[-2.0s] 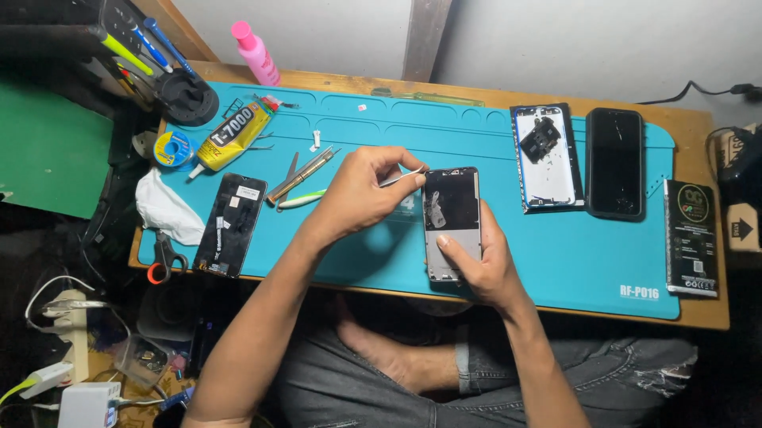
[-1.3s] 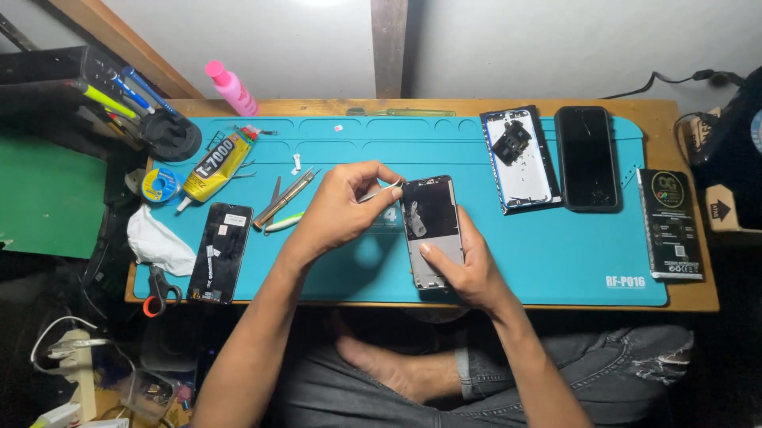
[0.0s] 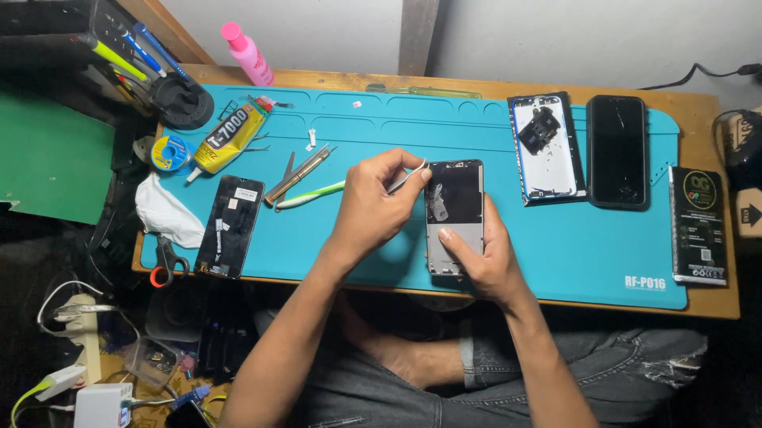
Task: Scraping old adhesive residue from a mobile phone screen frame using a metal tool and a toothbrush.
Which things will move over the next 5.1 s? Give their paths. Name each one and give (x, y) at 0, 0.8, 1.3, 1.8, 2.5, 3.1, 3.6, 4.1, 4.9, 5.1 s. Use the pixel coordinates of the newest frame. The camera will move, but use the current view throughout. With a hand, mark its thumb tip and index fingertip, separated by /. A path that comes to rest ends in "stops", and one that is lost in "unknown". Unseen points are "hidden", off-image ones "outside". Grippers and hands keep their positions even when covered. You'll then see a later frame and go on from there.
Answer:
curved metal tweezers: (404, 180) (400, 176) (397, 177) (399, 179) (398, 175) (404, 171) (402, 164) (382, 162) (397, 184) (396, 185)
left hand: (423, 175)/(429, 173) (414, 176)/(418, 178) (413, 180)/(425, 174) (424, 177)/(431, 164) (418, 180)/(428, 171) (421, 171)/(428, 168) (429, 162)/(427, 170) (406, 149)/(411, 167) (411, 178)/(422, 169) (410, 178)/(423, 168)

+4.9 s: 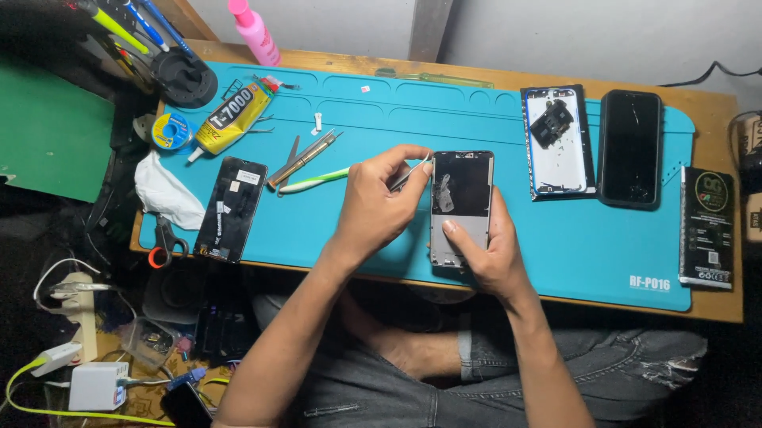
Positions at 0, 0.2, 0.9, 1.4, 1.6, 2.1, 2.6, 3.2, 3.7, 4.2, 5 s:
black and silver phone frame: (461, 212) (461, 211) (461, 212) (484, 197) (475, 203) (495, 191) (491, 191) (498, 183) (490, 191) (482, 200) (490, 200)
curved metal tweezers: (407, 175) (407, 175) (410, 169) (422, 241) (427, 204) (398, 252) (424, 232) (355, 218) (328, 204) stops
green and white toothbrush: (325, 177) (325, 177) (325, 177) (325, 177) (325, 177) (325, 177) (325, 177) (325, 177) (363, 158) (450, 184) (465, 191)
left hand: (423, 169)/(434, 160) (422, 169)/(436, 159) (427, 164)/(436, 164) (438, 231)/(440, 215) (442, 193)/(438, 180) (411, 244)/(414, 243) (433, 228)/(434, 209) (359, 215)/(366, 209) (351, 166)/(352, 159) (427, 197)/(445, 171) (434, 219)/(450, 188)
right hand: (440, 228)/(447, 199) (438, 229)/(445, 198) (440, 229)/(447, 198) (459, 210)/(473, 181) (456, 217)/(465, 189) (484, 199)/(499, 175) (483, 200)/(490, 177) (487, 202)/(513, 153) (478, 200)/(498, 160) (476, 209)/(490, 168) (482, 209)/(500, 169)

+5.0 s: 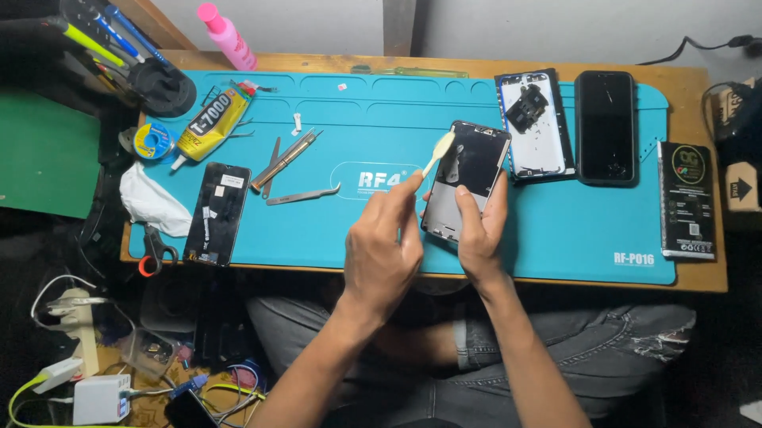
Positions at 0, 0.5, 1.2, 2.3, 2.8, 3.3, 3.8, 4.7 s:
black and silver phone frame: (466, 183) (470, 182) (487, 177) (487, 179) (491, 179) (477, 180) (477, 184) (479, 165)
green and white toothbrush: (426, 170) (428, 197) (427, 247) (415, 243) (421, 242) (432, 198) (462, 163) (353, 142)
left hand: (410, 205)/(423, 173) (410, 237)/(422, 202) (403, 287)/(421, 248) (395, 273)/(417, 246) (400, 270)/(421, 240) (408, 222)/(428, 195) (432, 188)/(450, 161) (351, 141)/(358, 133)
right hand: (459, 193)/(472, 152) (466, 194)/(480, 155) (479, 191)/(504, 154) (478, 191)/(504, 154) (480, 188)/(512, 151) (468, 186)/(483, 157) (458, 188)/(472, 159) (475, 167)/(480, 145)

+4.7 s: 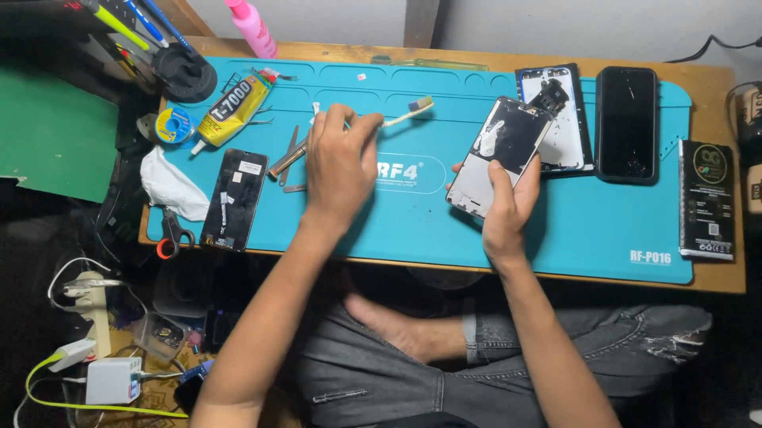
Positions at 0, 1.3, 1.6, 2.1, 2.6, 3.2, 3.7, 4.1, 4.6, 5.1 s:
black and silver phone frame: (500, 158) (480, 171) (479, 171) (471, 180) stops
curved metal tweezers: (295, 189) (295, 189) (313, 183) (349, 176) (430, 145) (423, 141) (423, 133) (415, 130) (424, 133) (429, 145)
left hand: (373, 131)/(380, 122) (388, 182)/(382, 169) (374, 176)/(370, 162) (362, 157)/(369, 153) (441, 142)/(444, 126) (437, 137)/(447, 128) (436, 137)/(442, 131) (422, 136)/(434, 136) (436, 139)/(441, 137) (444, 140)/(445, 130)
right hand: (496, 160)/(502, 139) (479, 173)/(476, 147) (474, 170)/(467, 149) (466, 181)/(459, 160) (465, 183)/(458, 165) (467, 184)/(462, 168) (464, 187)/(457, 168) (462, 186)/(453, 171) (465, 185)/(456, 175) (468, 184)/(460, 172)

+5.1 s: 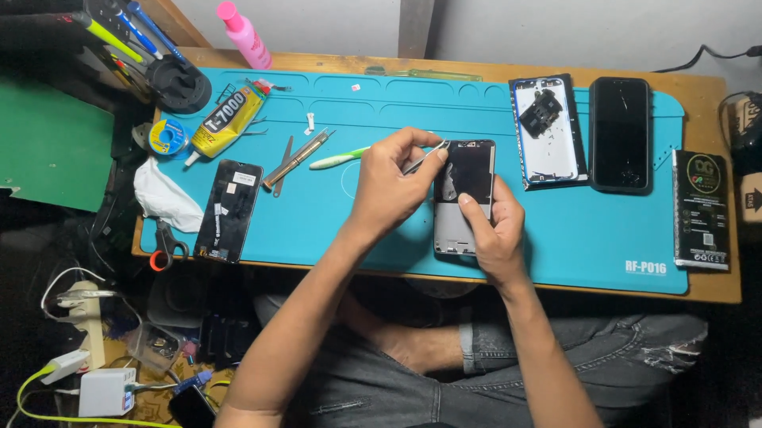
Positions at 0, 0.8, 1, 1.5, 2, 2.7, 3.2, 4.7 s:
black and silver phone frame: (463, 197) (463, 198) (463, 199) (463, 199) (464, 197) (460, 200) (460, 199) (481, 189)
curved metal tweezers: (424, 159) (425, 161) (426, 161) (423, 161) (417, 175) (415, 161) (415, 175) (363, 202)
left hand: (439, 155)/(440, 146) (441, 156)/(441, 146) (443, 156)/(441, 146) (439, 158)/(442, 145) (434, 170)/(434, 146) (431, 158)/(433, 156) (431, 167)/(437, 148) (371, 188)/(381, 180)
right hand: (464, 199)/(456, 187) (460, 199)/(452, 186) (459, 199)/(452, 190) (459, 199)/(454, 191) (461, 195)/(454, 186) (456, 201)/(449, 193) (454, 198)/(448, 188) (486, 186)/(478, 167)

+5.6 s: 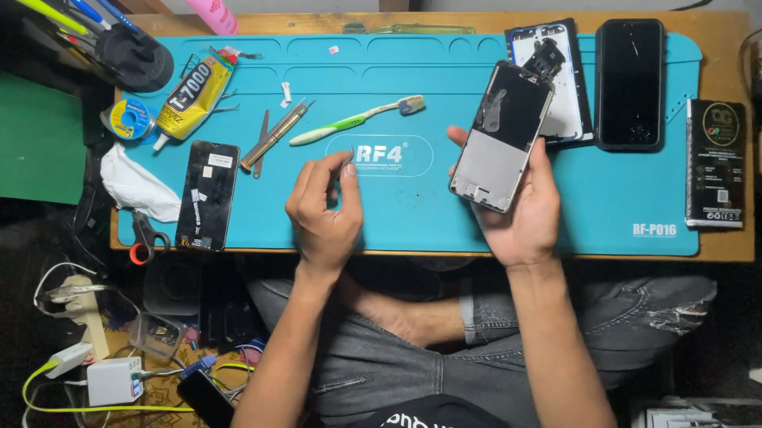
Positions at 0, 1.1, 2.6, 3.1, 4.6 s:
black and silver phone frame: (501, 137) (470, 145) (463, 159) (464, 158) (479, 151)
curved metal tweezers: (339, 184) (408, 185) (399, 153) (406, 155) (384, 156)
left hand: (347, 164)/(351, 155) (419, 178)/(421, 178) (424, 137)/(417, 139) (425, 143)/(420, 135) (400, 142)/(402, 142)
right hand: (542, 137)/(495, 110) (504, 151)/(477, 110) (496, 158)/(475, 119) (497, 155)/(472, 117) (518, 150)/(465, 134)

